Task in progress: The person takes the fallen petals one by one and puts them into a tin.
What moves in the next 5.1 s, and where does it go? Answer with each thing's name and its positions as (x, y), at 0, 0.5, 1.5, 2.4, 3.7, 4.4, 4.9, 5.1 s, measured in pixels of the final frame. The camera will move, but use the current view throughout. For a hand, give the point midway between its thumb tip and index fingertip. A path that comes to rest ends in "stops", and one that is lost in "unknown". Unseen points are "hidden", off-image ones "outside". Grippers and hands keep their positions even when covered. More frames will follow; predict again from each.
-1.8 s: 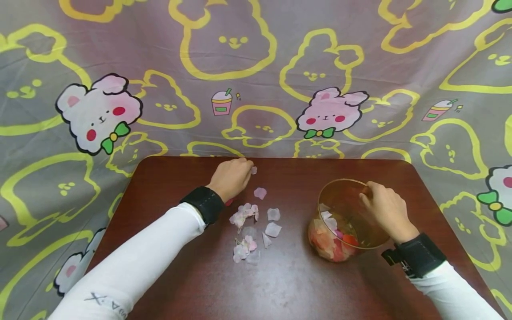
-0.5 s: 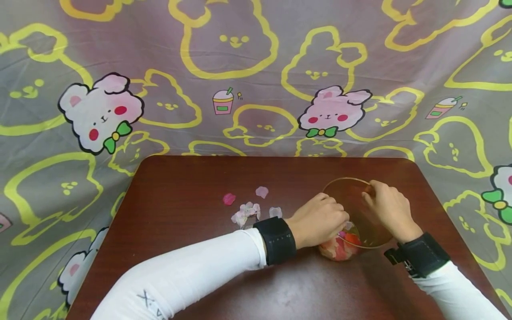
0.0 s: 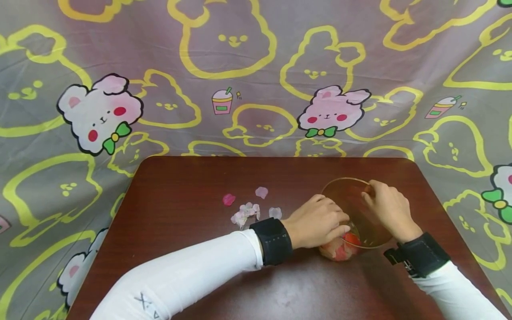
left hand: (332, 222) (293, 178) (252, 198) (268, 177) (331, 222) (288, 170) (227, 174) (222, 186)

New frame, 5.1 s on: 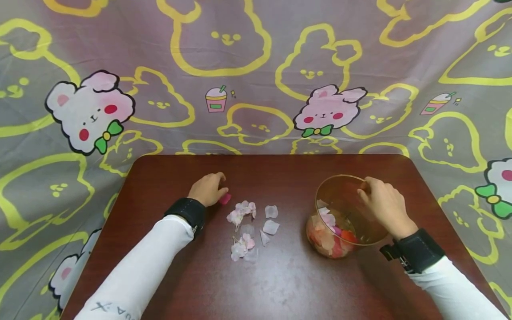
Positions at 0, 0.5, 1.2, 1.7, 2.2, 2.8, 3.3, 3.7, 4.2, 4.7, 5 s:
dark pink petal: (225, 198) (221, 197) (244, 184) (292, 175) (339, 215) hidden hidden hidden hidden hidden hidden
pink blossom sprig: (246, 209) (246, 209) (246, 209) (246, 209) (246, 209) (246, 209) (246, 209) (246, 209) (248, 210) (242, 204) (244, 196)
left hand: (217, 184) (208, 196) (232, 182) (277, 174) (321, 209) (328, 230) (294, 190) (251, 189) (234, 208) (229, 205) (229, 195)

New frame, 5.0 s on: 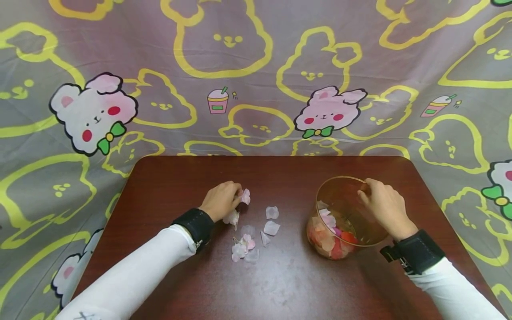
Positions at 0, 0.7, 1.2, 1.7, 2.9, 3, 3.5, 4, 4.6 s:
pink blossom sprig: (245, 196) (285, 168) (333, 191) (342, 217) (339, 214) stops
left hand: (230, 196) (267, 168) (315, 187) (324, 208) (266, 194) (256, 195) (228, 208) (221, 214) (219, 210)

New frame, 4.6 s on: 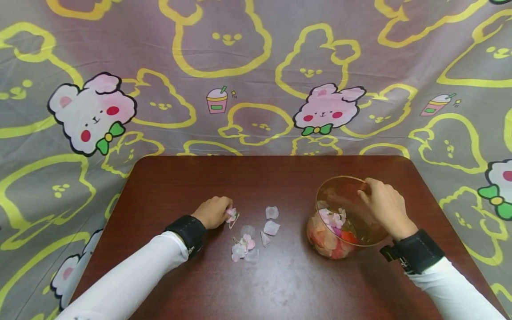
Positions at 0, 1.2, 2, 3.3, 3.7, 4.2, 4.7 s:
pink blossom sprig: (232, 215) (314, 172) (343, 223) hidden hidden hidden hidden
white petal: (271, 212) (271, 212) (271, 212) (271, 212) (274, 212) (272, 214) (273, 201)
left hand: (219, 212) (297, 172) (326, 219) (268, 199) (262, 208) (257, 210) (260, 197)

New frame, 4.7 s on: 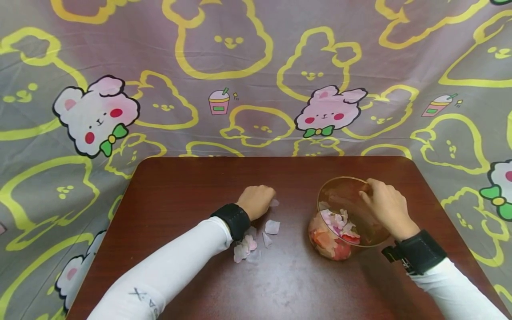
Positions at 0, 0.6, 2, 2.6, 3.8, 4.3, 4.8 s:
white petal: (274, 203) (301, 170) hidden hidden hidden hidden hidden
left hand: (261, 199) (286, 171) (314, 190) (270, 197) (258, 220) stops

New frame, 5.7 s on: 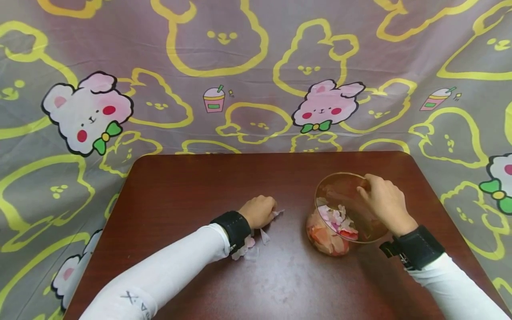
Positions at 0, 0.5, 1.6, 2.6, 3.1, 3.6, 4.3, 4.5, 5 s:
white petal: (278, 213) (280, 214) (285, 224) stops
left hand: (262, 212) (266, 214) (296, 190) (324, 218) (320, 207) (256, 199) (220, 239) stops

